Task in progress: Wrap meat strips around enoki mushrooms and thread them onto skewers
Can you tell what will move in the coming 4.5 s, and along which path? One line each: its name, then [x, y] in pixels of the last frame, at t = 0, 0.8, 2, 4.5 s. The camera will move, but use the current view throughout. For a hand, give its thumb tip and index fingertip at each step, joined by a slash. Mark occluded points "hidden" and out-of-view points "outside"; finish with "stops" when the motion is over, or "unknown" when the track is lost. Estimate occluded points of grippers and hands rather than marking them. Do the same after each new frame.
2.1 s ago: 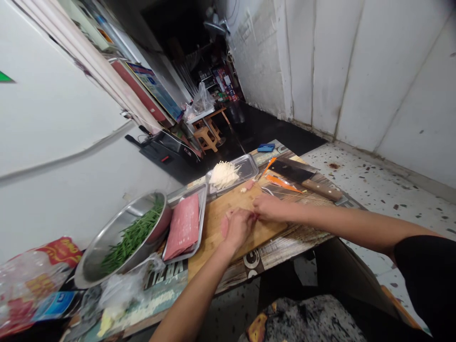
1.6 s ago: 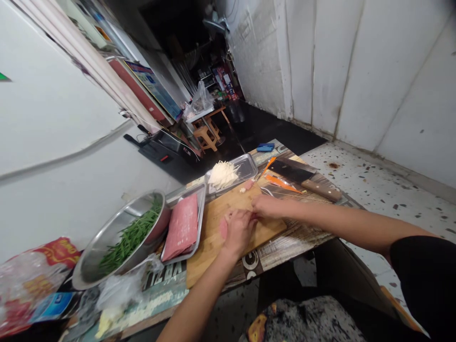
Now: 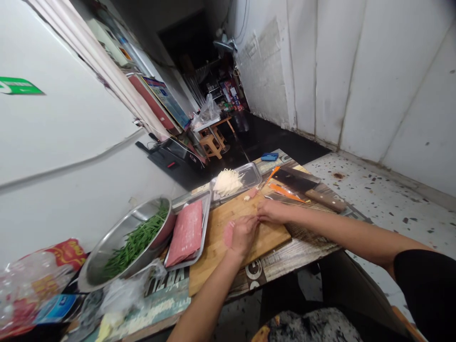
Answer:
bamboo skewer with meat-enoki rolls: [252, 194] [258, 190] [274, 233] [262, 200]
pink meat roll with enoki: [257, 219] [259, 216] [258, 215] [257, 202]
left hand: [259, 221]/[261, 220] [261, 220]/[264, 218] [261, 215]/[262, 219] [258, 204]/[261, 208]
right hand: [258, 218]/[261, 219] [270, 196]/[268, 196] [290, 243]/[284, 246] [268, 207]/[268, 208]

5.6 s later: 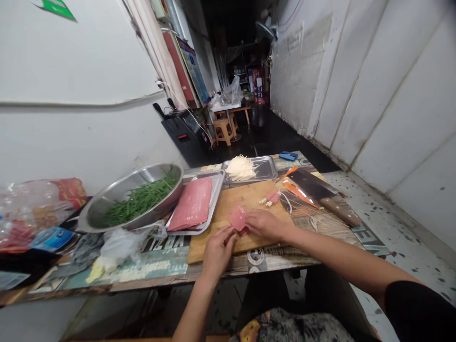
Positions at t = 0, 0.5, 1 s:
pink meat slice: [239, 219] [251, 193] [257, 227]
left hand: [233, 235]/[237, 229] [249, 226]/[251, 224] [255, 242]/[254, 229]
right hand: [246, 224]/[247, 226] [255, 186]/[256, 193] [269, 199]/[267, 202]

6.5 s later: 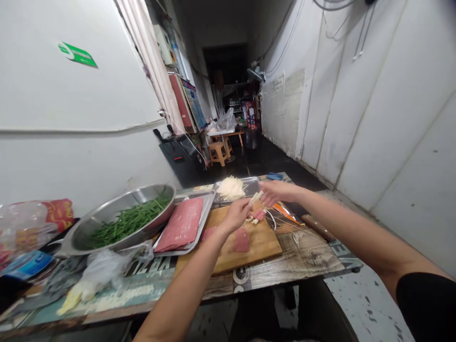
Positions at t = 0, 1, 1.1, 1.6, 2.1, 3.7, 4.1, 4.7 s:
small bunch of enoki mushrooms: [255, 199] [250, 211] [250, 211] [248, 210] [242, 221] [242, 244] [243, 245] [243, 241]
left hand: [252, 205]/[255, 210] [253, 213]/[247, 222] [251, 213]/[247, 222] [247, 209]/[253, 208] [246, 220]/[246, 229] [239, 245]/[245, 244] [241, 251]/[245, 245] [242, 242]/[247, 239]
right hand: [259, 183]/[259, 194] [252, 213]/[258, 212] [251, 214]/[258, 213] [244, 210]/[247, 211] [239, 221]/[246, 225] [243, 244]/[241, 245] [246, 248]/[246, 249] [244, 241]/[244, 241]

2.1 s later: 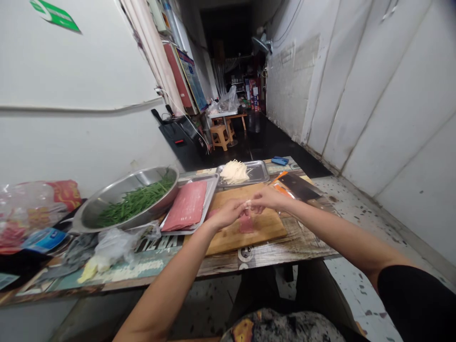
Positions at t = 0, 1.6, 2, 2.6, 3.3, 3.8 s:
small bunch of enoki mushrooms: [248, 204] [247, 226] [247, 227] [247, 223] [245, 223] hidden
left hand: [252, 204]/[251, 212] [244, 227]/[250, 226] [246, 233]/[250, 227] [247, 225]/[252, 222] stops
right hand: [244, 204]/[251, 208] [248, 226]/[246, 227] [251, 230]/[251, 231] [248, 223]/[248, 223] [248, 228]/[246, 226] [244, 224]/[248, 227]

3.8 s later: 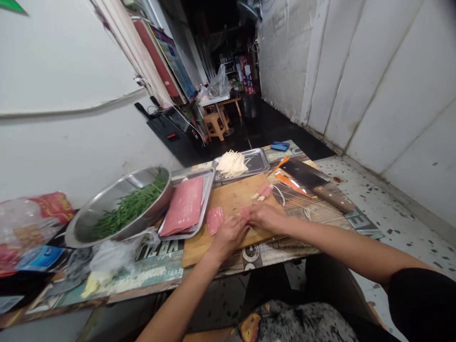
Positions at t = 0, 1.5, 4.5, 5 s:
pink meat slice: [246, 215] [244, 213] [244, 211] [242, 206]
left hand: [248, 226]/[251, 221] [248, 221]/[253, 220] [246, 213]/[247, 218] [245, 210]/[247, 214]

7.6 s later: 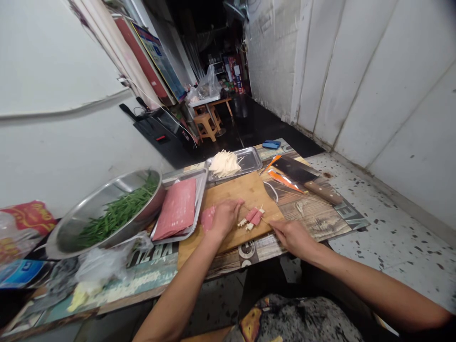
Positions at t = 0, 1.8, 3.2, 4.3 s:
bamboo skewer with meat-enoki rolls: [256, 218] [257, 198] stops
pink meat roll with enoki: [252, 214] [253, 195] stops
pink meat slice: [239, 203] [249, 194] stops
left hand: [242, 204]/[242, 205] [253, 199]/[251, 200] [253, 202]/[247, 196] [254, 203]/[253, 195]
right hand: [274, 228]/[268, 230] [270, 202]/[272, 206] [292, 225]/[280, 215] [290, 222]/[277, 215]

